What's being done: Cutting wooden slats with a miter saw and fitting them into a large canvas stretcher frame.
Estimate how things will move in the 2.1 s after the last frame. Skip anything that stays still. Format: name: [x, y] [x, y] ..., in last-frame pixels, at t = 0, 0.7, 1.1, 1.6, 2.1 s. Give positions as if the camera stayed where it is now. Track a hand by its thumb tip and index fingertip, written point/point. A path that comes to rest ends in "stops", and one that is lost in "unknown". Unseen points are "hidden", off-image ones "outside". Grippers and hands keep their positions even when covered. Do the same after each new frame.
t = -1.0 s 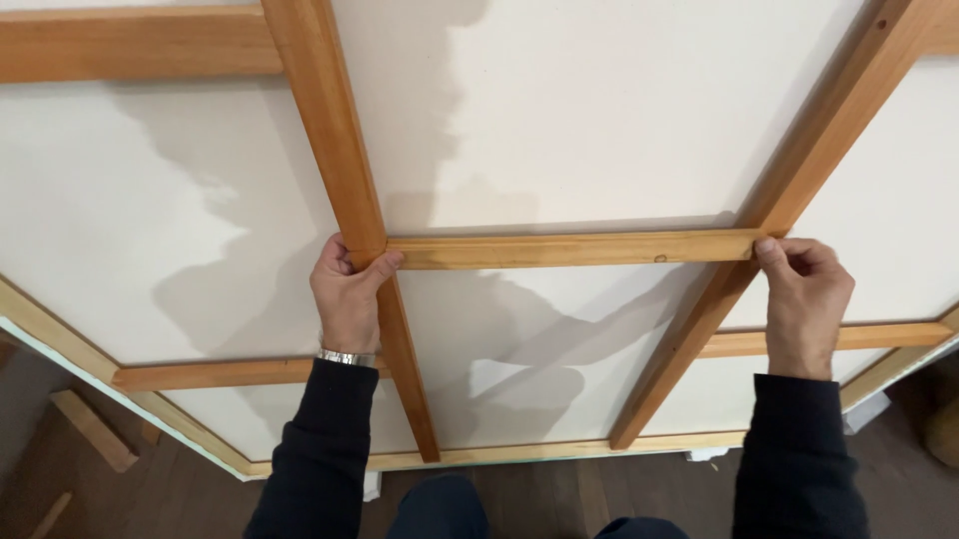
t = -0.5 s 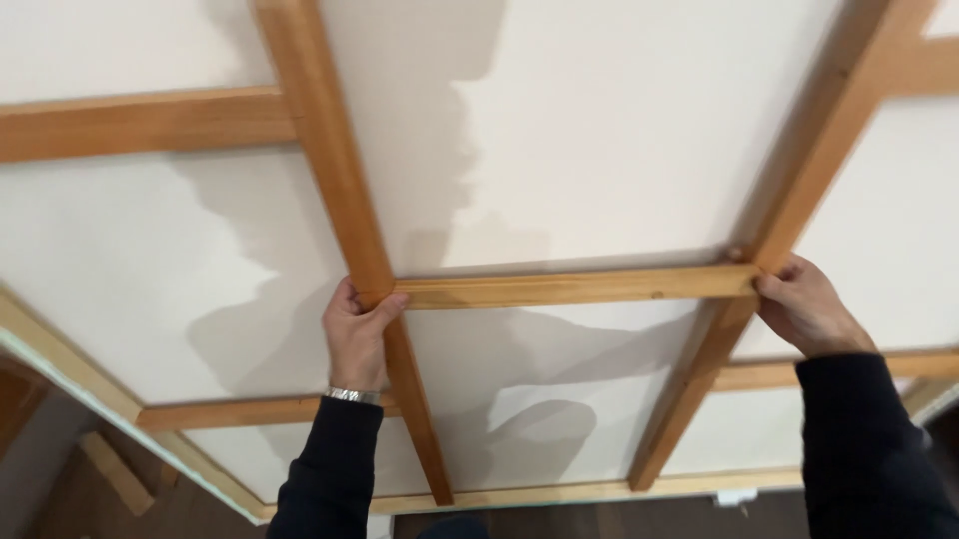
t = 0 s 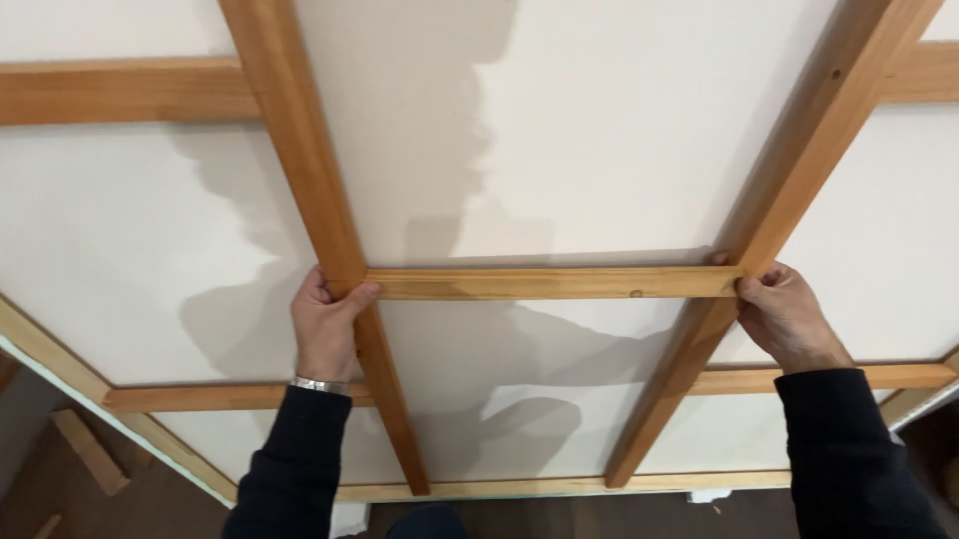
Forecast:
light pine wooden slat: [553, 283] [519, 291] [518, 290] [548, 290] [576, 295]
left hand: [372, 282]/[356, 261] [324, 276]/[309, 251] [319, 280]/[303, 256] [346, 288]/[341, 263] [373, 296]/[375, 258]
right hand: [743, 277]/[722, 264] [730, 294]/[705, 281] [731, 297]/[706, 278] [770, 292]/[738, 279] [790, 295]/[757, 278]

